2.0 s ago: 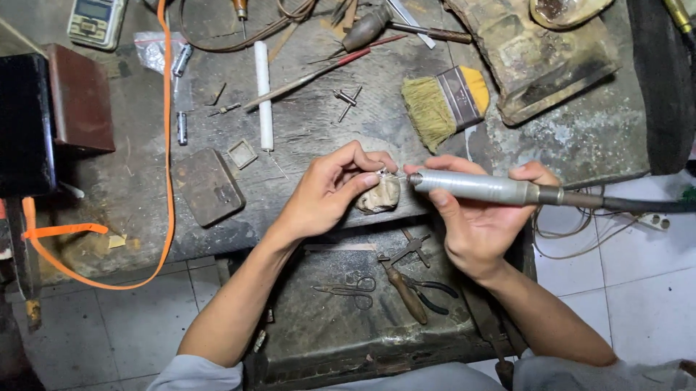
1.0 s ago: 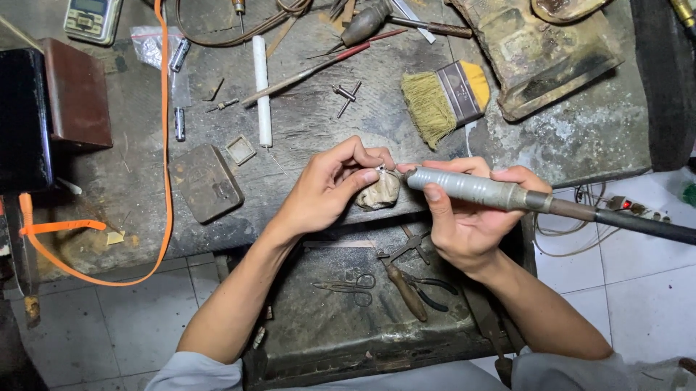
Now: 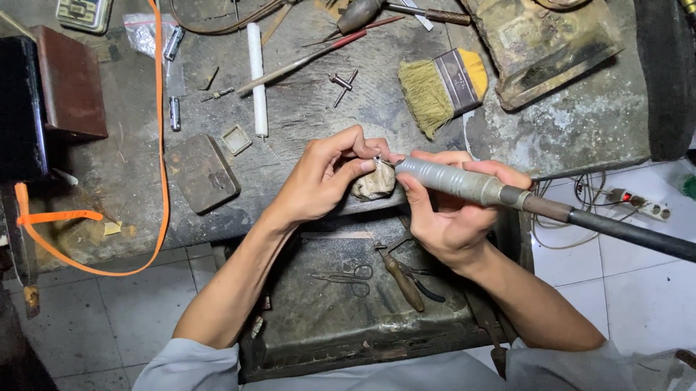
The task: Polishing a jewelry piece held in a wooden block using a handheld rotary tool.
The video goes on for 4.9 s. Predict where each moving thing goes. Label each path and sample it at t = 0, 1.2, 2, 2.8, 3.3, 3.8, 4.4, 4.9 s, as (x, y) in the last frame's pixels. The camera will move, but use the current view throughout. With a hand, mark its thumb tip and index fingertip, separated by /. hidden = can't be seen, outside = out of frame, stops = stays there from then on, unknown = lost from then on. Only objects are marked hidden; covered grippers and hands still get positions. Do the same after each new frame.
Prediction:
left hand: (374, 161)/(355, 166) (373, 159)/(352, 166) (373, 161)/(365, 163) (374, 164)/(367, 162) (376, 164)/(361, 173) (374, 163)/(377, 154) (373, 164)/(366, 163) (374, 164)/(367, 165)
right hand: (405, 173)/(470, 172) (408, 170)/(477, 169) (422, 174)/(488, 169) (420, 174)/(483, 171) (404, 170)/(469, 166) (429, 172)/(488, 166) stops

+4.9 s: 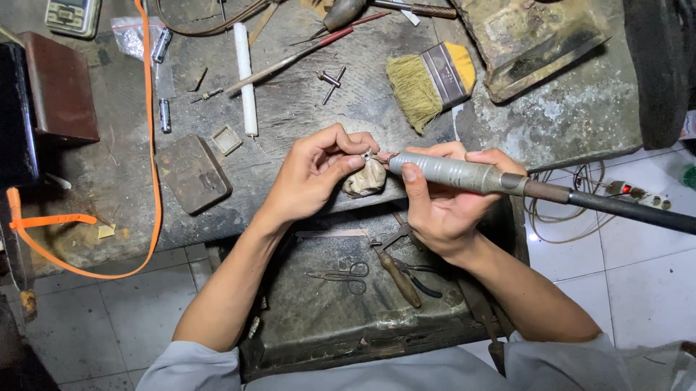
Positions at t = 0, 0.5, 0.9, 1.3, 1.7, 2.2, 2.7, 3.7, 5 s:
right hand: (413, 165)/(471, 154) (409, 163)/(464, 159) (407, 160)/(464, 152) (407, 164)/(469, 145) (412, 171)/(472, 171) (405, 167)/(464, 161) stops

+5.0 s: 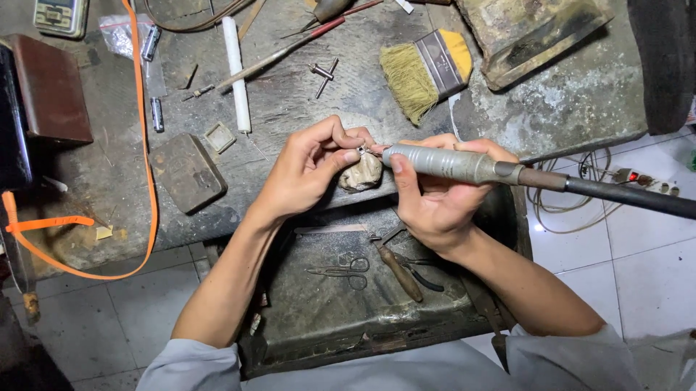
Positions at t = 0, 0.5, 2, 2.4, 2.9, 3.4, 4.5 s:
gray rotary tool handpiece: (448, 164) (449, 163) (454, 160) (452, 157) (449, 159) (445, 163) (444, 60)
right hand: (400, 155)/(458, 150) (398, 154)/(458, 141) (408, 151)/(464, 138) (404, 149)/(459, 139) (395, 156)/(456, 139) (390, 161)/(452, 145) (397, 63)/(435, 38)

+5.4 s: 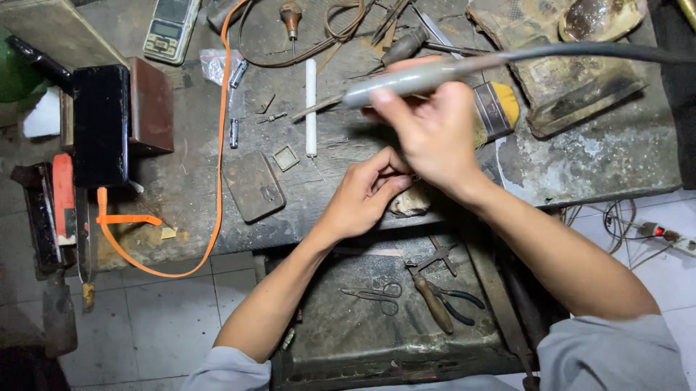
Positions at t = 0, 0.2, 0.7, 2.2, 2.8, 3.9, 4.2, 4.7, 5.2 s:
gray rotary tool handpiece: (413, 80) (519, 116) (522, 193) (499, 197) (505, 198) (508, 203) (502, 201) (498, 200) (507, 203)
left hand: (407, 179)/(404, 181) (409, 179)/(414, 177) (414, 179)/(417, 171) (418, 181)/(415, 181) stops
right hand: (377, 92)/(391, 76) (494, 122)/(523, 98) (494, 190)/(535, 181) (458, 192)/(477, 180) (468, 190)/(483, 181) (458, 191)/(480, 181) (460, 191)/(478, 181) (456, 195)/(476, 183) (465, 194)/(482, 182)

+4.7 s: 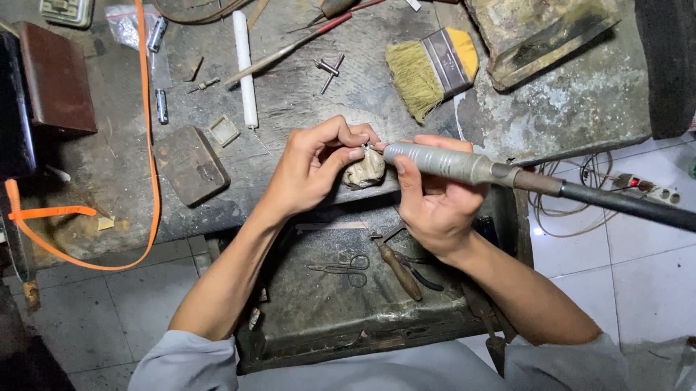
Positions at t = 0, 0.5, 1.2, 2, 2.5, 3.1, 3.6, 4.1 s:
gray rotary tool handpiece: (448, 164) (457, 167) (448, 167) (471, 170) stops
left hand: (366, 152)/(362, 148) (364, 152)/(360, 148) (368, 153)/(363, 152) (361, 152)/(361, 146) (356, 151)/(350, 133) (355, 155)/(346, 138) (354, 155)/(345, 137) (356, 151)/(352, 125)
right hand: (404, 161)/(424, 147) (413, 160)/(430, 145) (402, 161)/(422, 147) (424, 158)/(439, 145) (423, 164)/(440, 151) (422, 165)/(438, 152) (426, 165)/(443, 151) (431, 166)/(445, 152)

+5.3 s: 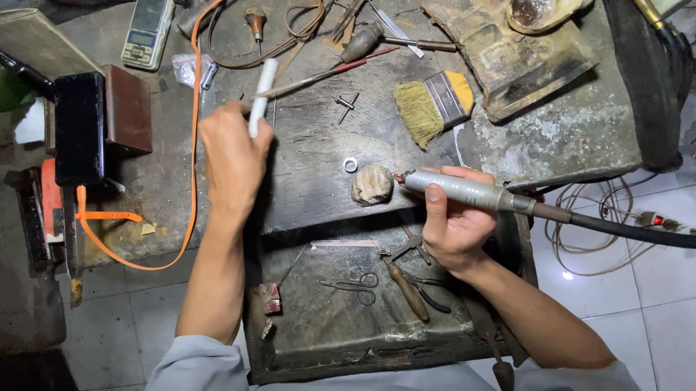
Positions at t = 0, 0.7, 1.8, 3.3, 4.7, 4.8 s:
gray rotary tool handpiece: (463, 191) (462, 204) (467, 184) (450, 181) stops
small silver ring: (350, 165) (350, 165) (355, 166) (374, 166) stops
white candle: (261, 98) (363, 169) (272, 118) stops
left hand: (259, 121)/(252, 115) (343, 192)/(351, 181) (347, 173)/(360, 157) (368, 167)/(368, 163) (372, 170)/(369, 169) (372, 169)/(369, 168)
right hand: (429, 184)/(441, 172) (428, 197)/(436, 183) (440, 179)/(457, 167) (412, 174)/(435, 166) (410, 177)/(435, 170) (410, 177)/(433, 172)

